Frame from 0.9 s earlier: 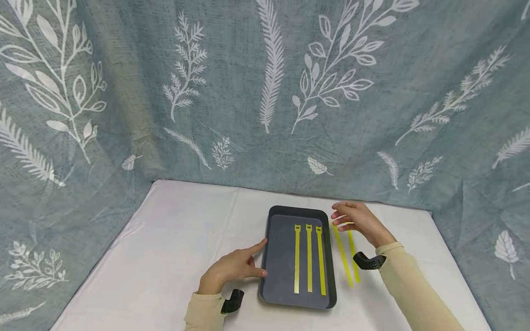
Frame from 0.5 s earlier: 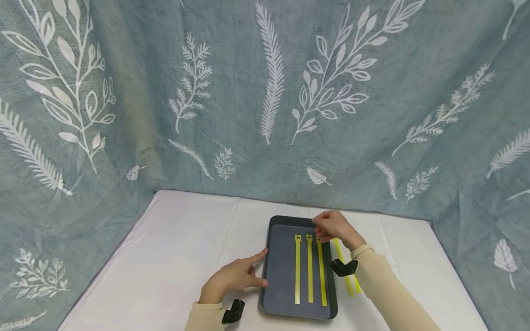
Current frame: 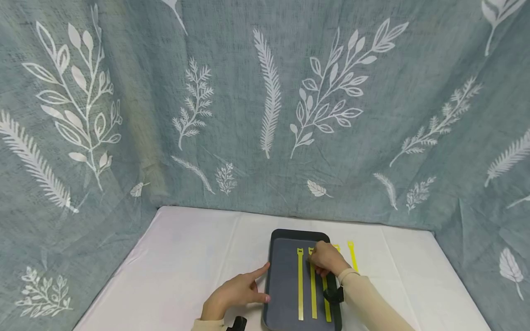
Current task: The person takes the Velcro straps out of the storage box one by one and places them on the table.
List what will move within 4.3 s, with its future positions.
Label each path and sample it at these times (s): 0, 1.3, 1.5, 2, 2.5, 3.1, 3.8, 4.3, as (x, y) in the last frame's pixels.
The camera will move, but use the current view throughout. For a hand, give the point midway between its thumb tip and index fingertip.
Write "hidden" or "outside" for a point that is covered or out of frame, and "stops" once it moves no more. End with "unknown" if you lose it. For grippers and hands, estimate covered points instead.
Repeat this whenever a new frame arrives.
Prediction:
yellow Velcro strap: (301, 283) (299, 278) (301, 278) (302, 273) (296, 259) (301, 250) (310, 243) (326, 236)
right hand: (299, 260) (288, 261) (288, 261) (291, 256) (286, 244) (288, 232) (295, 225) (311, 218)

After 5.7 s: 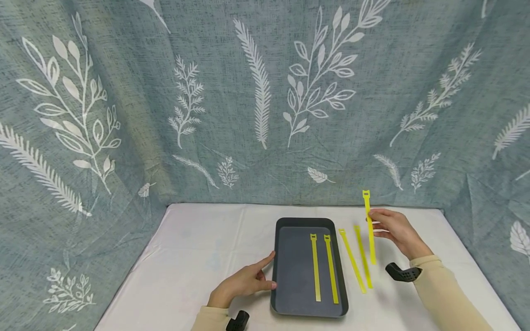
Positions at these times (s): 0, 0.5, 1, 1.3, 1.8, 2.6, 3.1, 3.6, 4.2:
yellow Velcro strap: (370, 228) (378, 239) (377, 249) (376, 251) stops
right hand: (353, 211) (361, 223) (361, 233) (360, 238) (360, 242) (353, 236) (325, 226) (312, 226) (306, 234)

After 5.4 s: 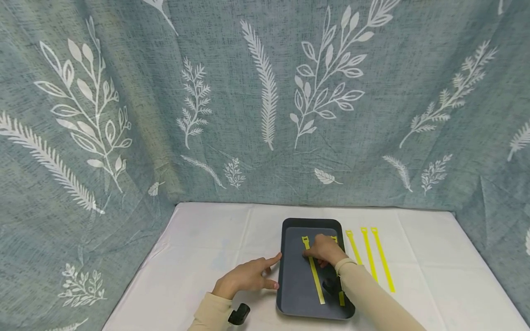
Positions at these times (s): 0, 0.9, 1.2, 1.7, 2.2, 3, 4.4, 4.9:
yellow Velcro strap: (314, 269) (309, 257) (308, 251) (316, 237) (325, 230) (343, 222) (394, 231) (398, 242)
right hand: (297, 253) (297, 241) (296, 233) (303, 218) (313, 210) (328, 201) (376, 209) (380, 222)

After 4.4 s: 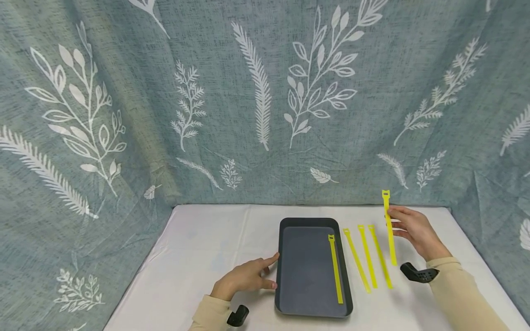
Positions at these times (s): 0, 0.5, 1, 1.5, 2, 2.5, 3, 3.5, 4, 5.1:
yellow Velcro strap: (390, 228) (394, 240) (392, 248) (391, 253) stops
right hand: (372, 207) (376, 220) (375, 229) (373, 235) (373, 238) (372, 238) (374, 236) (367, 221) (332, 202) (306, 214)

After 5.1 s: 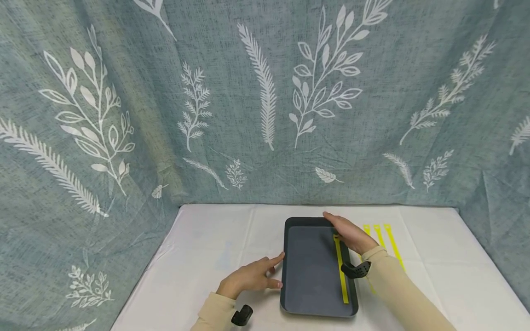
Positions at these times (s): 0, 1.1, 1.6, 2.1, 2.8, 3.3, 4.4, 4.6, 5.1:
yellow Velcro strap: (341, 268) (333, 264) (331, 267) (331, 268) (326, 263) (318, 254) (326, 228) (331, 225) (353, 221)
right hand: (311, 214) (306, 220) (306, 242) (307, 244) (305, 237) (304, 226) (319, 205) (323, 202) (341, 192)

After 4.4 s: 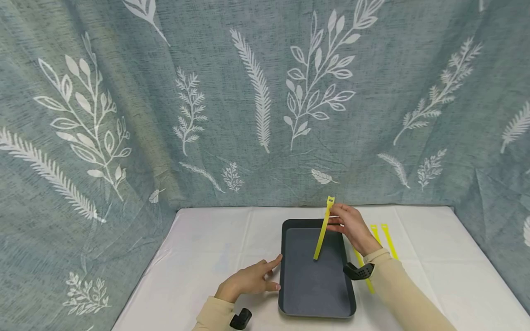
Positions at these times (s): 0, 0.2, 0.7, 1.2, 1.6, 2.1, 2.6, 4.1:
yellow Velcro strap: (323, 229) (328, 226) (350, 221) (376, 221) (400, 229) (411, 244) (411, 253) (408, 253)
right hand: (316, 206) (319, 203) (337, 193) (359, 192) (380, 199) (388, 214) (386, 224) (388, 229)

